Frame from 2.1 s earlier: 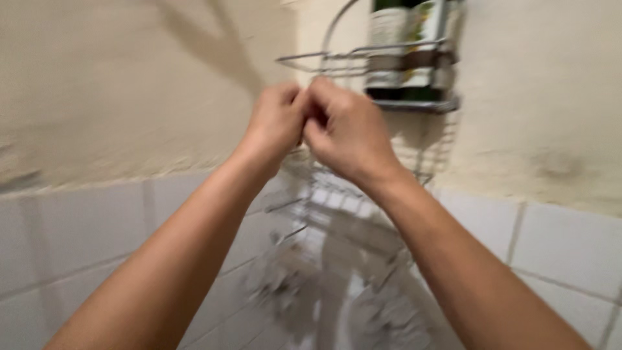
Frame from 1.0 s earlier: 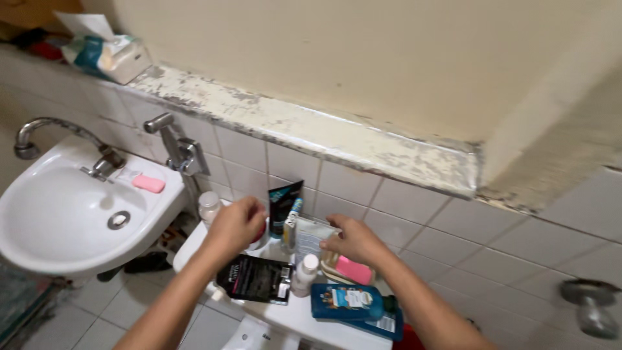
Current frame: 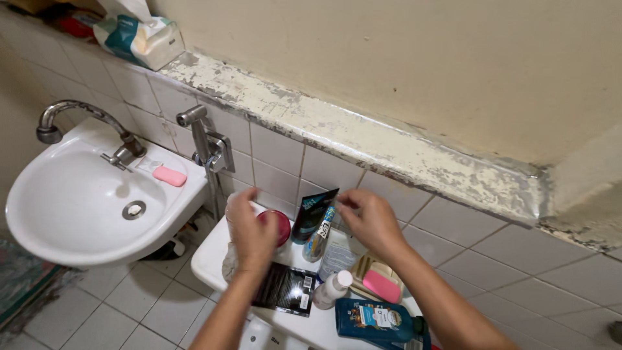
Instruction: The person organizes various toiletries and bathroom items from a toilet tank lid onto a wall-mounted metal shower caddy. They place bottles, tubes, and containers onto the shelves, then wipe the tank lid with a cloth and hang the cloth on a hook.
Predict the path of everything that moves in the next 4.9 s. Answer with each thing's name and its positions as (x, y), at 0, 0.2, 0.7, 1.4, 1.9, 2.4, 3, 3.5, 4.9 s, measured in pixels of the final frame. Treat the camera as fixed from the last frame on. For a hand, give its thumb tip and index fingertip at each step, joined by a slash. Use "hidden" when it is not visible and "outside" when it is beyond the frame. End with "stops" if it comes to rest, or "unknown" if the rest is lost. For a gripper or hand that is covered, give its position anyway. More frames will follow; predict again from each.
white bottle with red label: (233, 206) (238, 215) (237, 215) (282, 151) hidden hidden hidden hidden hidden
left hand: (270, 216)/(255, 193) (250, 228)/(215, 200) (252, 226)/(228, 208) (297, 165)/(274, 135) unknown
right hand: (338, 207)/(340, 201) (328, 208)/(326, 196) (318, 216)/(314, 189) (309, 210)/(330, 144) unknown

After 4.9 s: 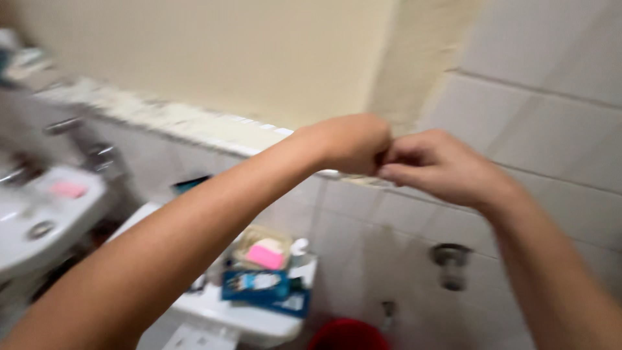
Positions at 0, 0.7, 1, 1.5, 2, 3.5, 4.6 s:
silver jar with red lid: (180, 218) (180, 218) (180, 218) (179, 221) (145, 188) hidden hidden
left hand: (375, 169)/(376, 165) (157, 209)/(153, 202) (178, 216)/(172, 192) (185, 237)/(170, 199) (152, 197)/(128, 163) unknown
right hand: (387, 176)/(385, 177) (220, 198)/(225, 194) (211, 199)/(221, 194) (216, 195)/(222, 192) (197, 181)/(201, 178) unknown

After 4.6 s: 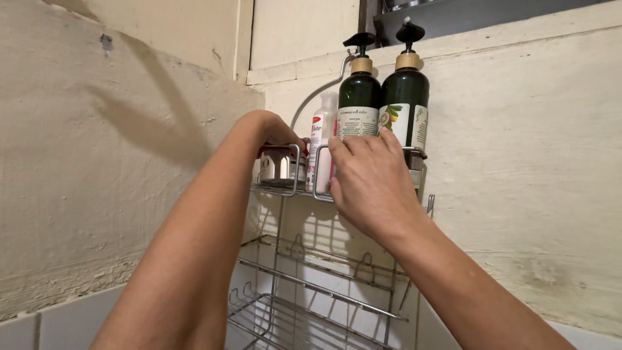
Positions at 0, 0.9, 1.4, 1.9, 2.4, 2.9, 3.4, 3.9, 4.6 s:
silver jar with red lid: (282, 165) (287, 177) stops
small tube with blue and white end: hidden hidden hidden hidden hidden hidden hidden outside (324, 234)
left hand: (307, 155)/(287, 154) (245, 209)/(246, 211) outside unknown
right hand: (335, 180)/(336, 136) (245, 245)/(251, 216) outside unknown

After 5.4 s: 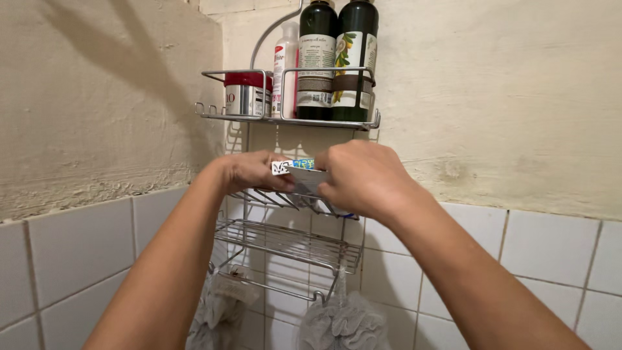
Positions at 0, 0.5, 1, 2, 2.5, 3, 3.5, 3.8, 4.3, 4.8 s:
small tube with blue and white end: (290, 171) (286, 173) (297, 210) stops
grey tube with blue cap: (313, 187) (314, 184) (347, 228) stops
black and teal tube: hidden hidden hidden hidden hidden hidden hidden hidden (193, 162) (250, 192)
left hand: (287, 192)/(296, 183) (281, 206)/(309, 164) (215, 227)/(212, 188) unknown
right hand: (328, 187)/(327, 178) (301, 174)/(319, 143) (179, 321)/(166, 297) unknown

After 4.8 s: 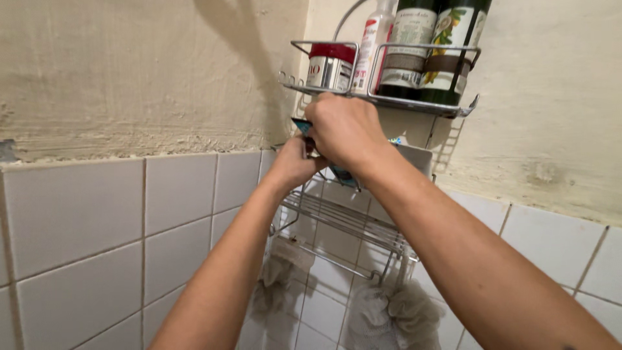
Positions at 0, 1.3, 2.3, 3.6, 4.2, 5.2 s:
grey tube with blue cap: (416, 160) (416, 160) hidden (410, 161) (384, 64) (321, 155)
black and teal tube: (319, 148) (329, 163) (291, 143) (276, 130) stops
left hand: (332, 160)/(323, 142) (195, 226)/(191, 188) (273, 114)/(275, 115) (334, 138)/(356, 105) (317, 115)/(318, 117) (270, 137)/(293, 108)
right hand: (317, 131)/(318, 124) (196, 220)/(190, 201) (366, 158)/(370, 145) (420, 144)/(412, 139) (394, 37)/(391, 44) (309, 153)/(320, 128)

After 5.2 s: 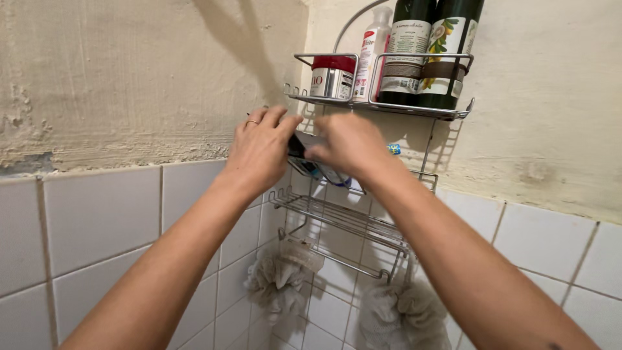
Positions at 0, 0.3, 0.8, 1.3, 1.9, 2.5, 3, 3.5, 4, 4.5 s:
small tube with blue and white end: (393, 151) (367, 169) (360, 156) (349, 163) hidden hidden hidden hidden hidden hidden
grey tube with blue cap: (323, 160) (345, 175) (345, 175) (345, 175) (345, 175) hidden hidden hidden hidden hidden
left hand: (276, 144)/(297, 117) (304, 149)/(319, 136) (316, 165)/(324, 158) (323, 169)/(335, 163) (329, 182)/(323, 179) outside unknown
right hand: (313, 158)/(322, 135) (364, 171)/(372, 157) (366, 148)/(371, 148) (362, 166)/(360, 163) (339, 177)/(345, 157) outside outside outside outside outside

